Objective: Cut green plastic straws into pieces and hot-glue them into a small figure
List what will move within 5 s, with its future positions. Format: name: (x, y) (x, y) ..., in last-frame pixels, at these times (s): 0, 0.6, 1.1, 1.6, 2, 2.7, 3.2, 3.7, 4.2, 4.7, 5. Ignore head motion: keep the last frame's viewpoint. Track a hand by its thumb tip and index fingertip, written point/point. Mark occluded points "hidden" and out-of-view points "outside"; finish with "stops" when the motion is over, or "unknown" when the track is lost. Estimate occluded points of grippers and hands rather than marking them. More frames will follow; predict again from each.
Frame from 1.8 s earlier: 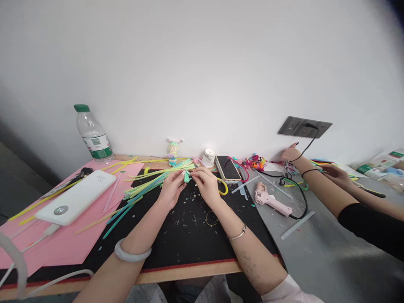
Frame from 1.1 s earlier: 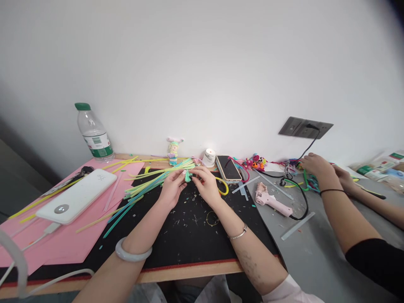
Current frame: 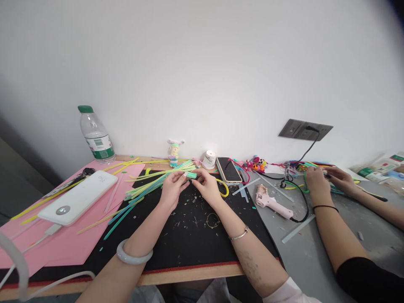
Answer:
left hand: (188, 174)/(184, 173) (193, 177)/(192, 174) (194, 179)/(192, 177) (194, 177)/(192, 175) (194, 178)/(192, 177) (194, 177)/(191, 175) (193, 177)/(191, 177) (193, 177)/(193, 177) (189, 175)/(188, 174) stops
right hand: (194, 180)/(193, 173) (197, 177)/(197, 172) (197, 176)/(198, 173) (197, 177)/(197, 174) (196, 178)/(197, 176) (196, 177)/(196, 174) (196, 176)/(196, 173) (195, 178)/(195, 177) (239, 183)/(236, 179) (269, 204)/(272, 196) (270, 201)/(274, 194)

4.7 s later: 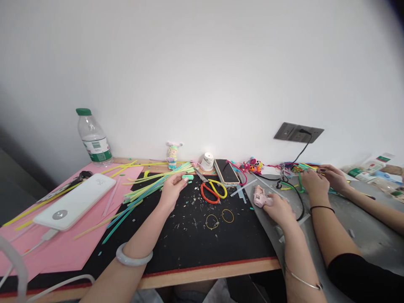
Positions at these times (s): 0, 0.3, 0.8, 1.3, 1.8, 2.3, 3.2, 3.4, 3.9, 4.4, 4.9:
small mint-green craft figure: (188, 178) (189, 178) (188, 179) (188, 181) (191, 183) stops
pink hot glue gun: (264, 199) (265, 196) (250, 174) (215, 184) (216, 184) (216, 184) (214, 187) (216, 186) (215, 186) (214, 187) (217, 184)
left hand: (189, 178)/(187, 174) (188, 177)/(185, 175) (188, 175)/(187, 173) (189, 176)/(190, 174) (192, 179)/(195, 179) stops
right hand: (265, 204)/(268, 196) (266, 201)/(270, 194) (247, 185)/(247, 187) (212, 192)/(206, 182) (212, 191)/(207, 182) (212, 192)/(207, 183) (211, 194)/(207, 185) (212, 192)/(208, 185) (212, 192)/(208, 185) (212, 193)/(208, 186) (214, 191)/(210, 185)

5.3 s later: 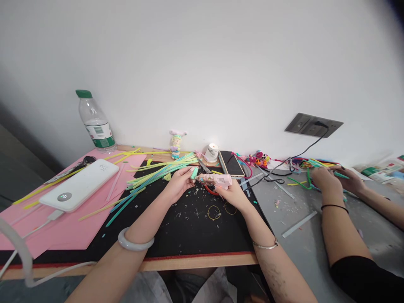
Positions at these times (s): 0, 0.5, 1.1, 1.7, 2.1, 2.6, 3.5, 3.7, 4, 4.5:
small mint-green craft figure: (194, 173) (195, 175) (194, 174) (178, 163) (174, 163) (169, 163) (190, 168) stops
pink hot glue gun: (218, 179) (221, 176) (229, 173) (262, 188) (265, 193) stops
left hand: (195, 169)/(198, 168) (196, 170)/(199, 168) (195, 169)/(198, 167) (177, 159)/(178, 159) (173, 159)/(174, 158) (167, 159)/(167, 158) (191, 165)/(192, 163) stops
right hand: (214, 187)/(210, 179) (217, 183)/(213, 176) (224, 178)/(222, 174) (264, 195)/(265, 188) (229, 175)/(226, 171) (187, 167)/(183, 168) (204, 168)/(199, 166) (203, 168)/(198, 168) (201, 169)/(196, 170) (199, 170)/(195, 171)

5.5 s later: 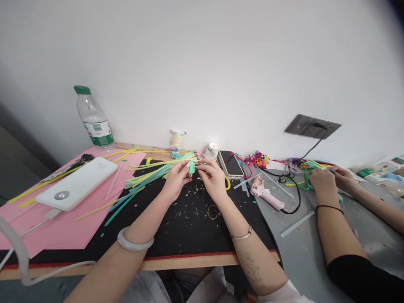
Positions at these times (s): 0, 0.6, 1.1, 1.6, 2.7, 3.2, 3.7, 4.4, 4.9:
small mint-green craft figure: (191, 167) (192, 169) (192, 170) (194, 171) (186, 160) (188, 160) (188, 161) (192, 166) (198, 170)
pink hot glue gun: (265, 193) (265, 193) (265, 193) (265, 193) (265, 193) (260, 189) (261, 185) (245, 166) (224, 177)
left hand: (192, 164)/(193, 163) (193, 166)/(194, 164) (193, 166)/(194, 164) (195, 166)/(194, 165) (186, 162)/(184, 160) (187, 163)/(187, 160) (187, 164)/(186, 160) (191, 167)/(190, 164) (197, 171)/(197, 169)
right hand: (201, 170)/(194, 169) (199, 171)/(194, 169) (199, 172)/(195, 169) (199, 172)/(201, 161) (220, 164)/(217, 159) (261, 191)/(264, 185) (261, 193)/(266, 188) (238, 174)/(235, 165) (218, 185)/(214, 178)

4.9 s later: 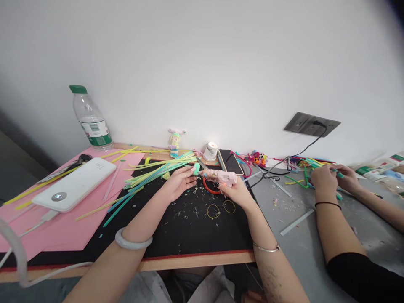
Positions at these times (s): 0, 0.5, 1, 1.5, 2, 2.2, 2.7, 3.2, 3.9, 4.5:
small mint-green craft figure: (196, 169) (198, 171) (199, 172) (193, 167) (188, 161) (181, 160) (182, 160) (189, 165) (192, 167) (195, 170)
pink hot glue gun: (222, 176) (224, 175) (226, 174) (243, 177) (261, 188) (257, 186) (265, 194) stops
short green straw piece: (190, 167) (190, 167) (190, 167) (190, 167) (190, 167) (190, 167) (189, 167) (199, 166) stops
left hand: (196, 171)/(195, 168) (197, 172)/(196, 169) (198, 173)/(197, 170) (192, 168)/(192, 165) (187, 162)/(186, 162) (181, 160)/(180, 160) (183, 161)/(181, 160) (191, 165)/(189, 161) (193, 167)/(192, 164) (195, 169)/(196, 167)
right hand: (217, 184)/(213, 177) (217, 183)/(214, 176) (219, 180)/(214, 170) (245, 185)/(245, 181) (264, 196)/(265, 189) (252, 186)/(252, 181) (194, 173)/(189, 173) (199, 166)/(199, 163) (205, 163)/(206, 163) (201, 165)/(203, 168)

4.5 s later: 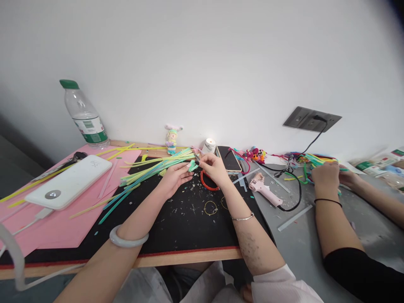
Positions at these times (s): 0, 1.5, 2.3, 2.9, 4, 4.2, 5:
right hand: (198, 162)/(200, 164) (198, 160)/(200, 161) (195, 166)/(192, 166) (194, 167)/(190, 168) (195, 166)/(196, 165) stops

